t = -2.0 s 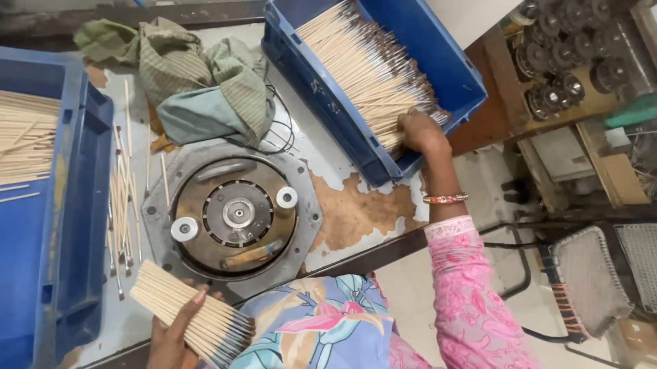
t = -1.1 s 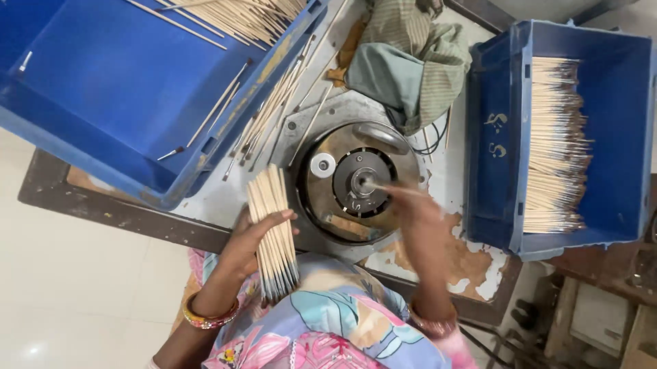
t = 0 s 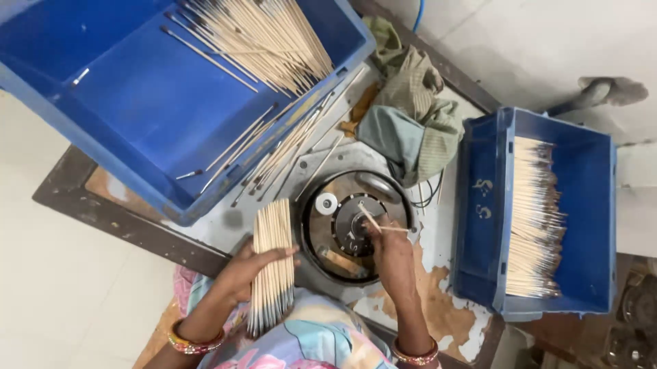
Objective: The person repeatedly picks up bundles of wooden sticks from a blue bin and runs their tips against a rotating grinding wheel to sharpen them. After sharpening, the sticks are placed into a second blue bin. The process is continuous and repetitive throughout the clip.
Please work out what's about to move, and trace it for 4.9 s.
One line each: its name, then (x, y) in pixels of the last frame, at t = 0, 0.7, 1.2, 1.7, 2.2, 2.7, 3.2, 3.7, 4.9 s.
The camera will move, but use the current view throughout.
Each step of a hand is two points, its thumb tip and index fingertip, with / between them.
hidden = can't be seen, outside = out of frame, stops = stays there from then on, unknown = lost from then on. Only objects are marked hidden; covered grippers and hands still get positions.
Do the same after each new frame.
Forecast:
large bundle of wooden brush sticks: (272, 264) (280, 263) (303, 264) (280, 265) (291, 251) (294, 260) (276, 257) (296, 256) (282, 261)
small bunch of wooden brush sticks: (378, 225) (380, 225) (369, 253) (372, 229) (383, 222) (363, 245) (371, 224) (402, 254) (367, 229)
left hand: (288, 245)/(288, 238) (294, 234)/(295, 229) (325, 271)/(328, 241) (293, 253)/(290, 240) (310, 252)/(308, 235) (313, 265)/(313, 243) (292, 246)/(286, 236) (320, 259)/(319, 242) (296, 255)/(289, 242)
right hand: (374, 229)/(375, 226) (382, 240)/(388, 223) (363, 266)/(361, 254) (379, 242)/(376, 231) (399, 249)/(398, 238) (356, 259)/(362, 235) (380, 241)/(385, 220) (396, 268)/(390, 252) (375, 239)/(375, 228)

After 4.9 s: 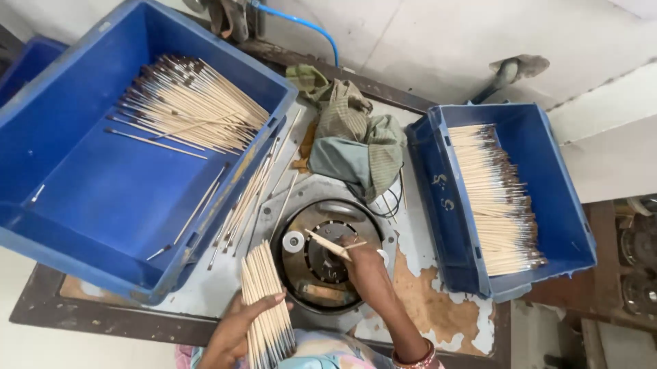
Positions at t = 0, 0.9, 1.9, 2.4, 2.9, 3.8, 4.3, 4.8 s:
large bundle of wooden brush sticks: (266, 302) (270, 299) (281, 298) (267, 298) (274, 293) (264, 297) (284, 296) (265, 297)
small bunch of wooden brush sticks: (335, 248) (346, 254) (328, 279) (334, 244) (338, 243) (336, 246) (336, 274) (336, 247)
left hand: (276, 293)/(270, 282) (287, 299)/(283, 282) (301, 302)/(300, 280) (281, 294)/(278, 283) (294, 284)/(290, 279) (279, 284)/(274, 275) (306, 296)/(301, 274) (279, 291)/(263, 283)
right hand: (344, 255)/(341, 245) (345, 268)/(335, 259) (338, 293)/(329, 278) (348, 254)/(341, 239) (360, 253)/(353, 235) (350, 257)/(348, 239) (337, 292)/(334, 276) (346, 258)/(343, 245)

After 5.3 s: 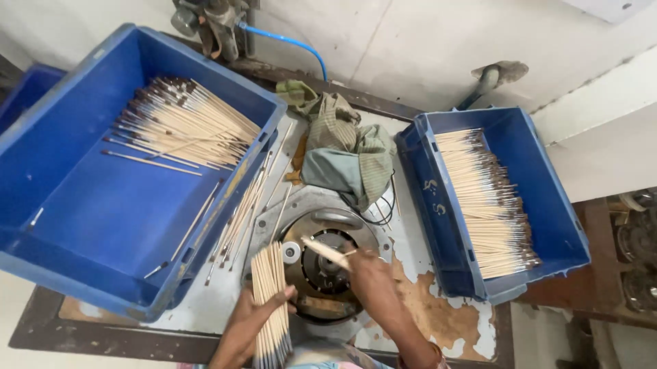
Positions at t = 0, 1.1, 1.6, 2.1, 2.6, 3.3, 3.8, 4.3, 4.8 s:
small bunch of wooden brush sticks: (333, 255) (329, 256) (335, 257) (313, 298) (329, 259) (327, 255) (338, 282) (332, 255) (331, 259)
left hand: (290, 292)/(279, 283) (280, 305)/(263, 295) (294, 296)/(280, 285) (296, 315)/(288, 294) (276, 306)/(267, 295) (277, 293)/(266, 286) (301, 304)/(292, 283) (283, 308)/(277, 296) (286, 297)/(272, 286)
right hand: (355, 267)/(349, 244) (342, 265)/(338, 253) (357, 270)/(348, 246) (316, 316)/(311, 294) (342, 266)/(338, 244) (345, 270)/(342, 241) (340, 298)/(335, 275) (339, 266)/(339, 253) (355, 269)/(346, 247)

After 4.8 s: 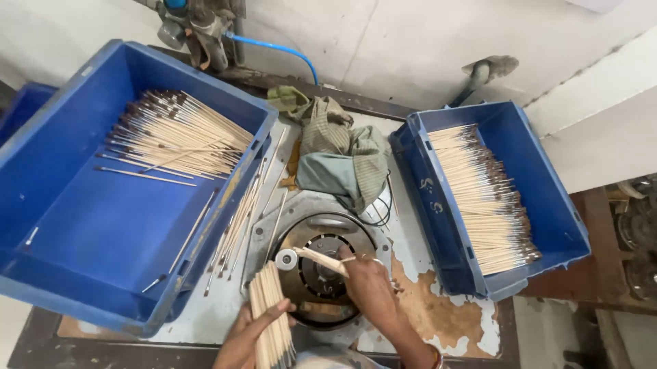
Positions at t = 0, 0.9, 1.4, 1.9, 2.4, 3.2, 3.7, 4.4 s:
small bunch of wooden brush sticks: (328, 262) (327, 260) (359, 268) (331, 265) (327, 264) (329, 267) (322, 304) (312, 295)
left hand: (285, 303)/(271, 292) (275, 310)/(267, 300) (299, 307)/(288, 290) (282, 312)/(271, 299) (284, 306)/(278, 298) (281, 304)/(272, 293) (296, 319)/(290, 298) (292, 324)/(283, 298)
right hand: (353, 272)/(343, 250) (344, 268)/(338, 249) (358, 285)/(356, 264) (339, 277)/(335, 255) (347, 272)/(340, 247) (348, 276)/(342, 248) (319, 314)/(317, 298) (311, 311)/(310, 288)

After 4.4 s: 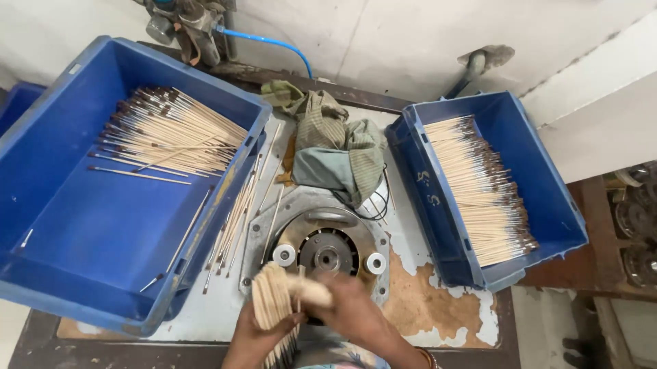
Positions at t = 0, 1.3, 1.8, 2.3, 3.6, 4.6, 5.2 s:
small bunch of wooden brush sticks: (311, 292) (327, 261) (356, 272) (330, 260) (331, 263) (328, 264) (333, 261)
left hand: (292, 321)/(283, 295) (277, 312)/(272, 300) (293, 304)/(285, 283) (280, 313)/(273, 299) (285, 311)/(277, 300) (276, 313)/(271, 303) (281, 306)/(270, 295)
right hand: (310, 308)/(309, 285) (340, 268)/(336, 243) (349, 285)/(348, 269) (337, 271)/(334, 251) (346, 268)/(341, 245) (340, 270)/(335, 247) (348, 269)/(340, 243)

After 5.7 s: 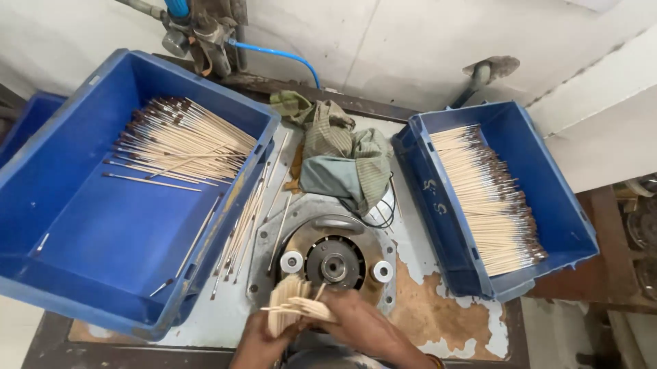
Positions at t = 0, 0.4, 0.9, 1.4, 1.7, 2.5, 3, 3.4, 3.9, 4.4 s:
large bundle of wooden brush sticks: (284, 316) (273, 314) (278, 310) (271, 312) (279, 308) (283, 312) (271, 311) (272, 304) (275, 312) (271, 312)
small bunch of wooden brush sticks: (313, 309) (336, 267) (340, 295) (334, 263) (341, 288) (338, 296) (333, 264) (362, 268) (340, 281) (336, 273)
left hand: (298, 326)/(292, 302) (288, 310)/(280, 299) (296, 316)/(287, 300) (287, 316)/(277, 305) (299, 314)/(294, 296) (303, 318)/(300, 306) (287, 315)/(276, 304) (293, 308)/(290, 300) (296, 322)/(290, 307) (291, 313)/(286, 301)
right hand: (323, 323)/(321, 305) (343, 274)/(342, 250) (333, 308)/(331, 286) (342, 270)/(340, 256) (336, 302)/(337, 285) (328, 315)/(328, 293) (339, 278)/(336, 259) (355, 276)/(359, 262) (343, 295)/(343, 268) (350, 282)/(345, 252)

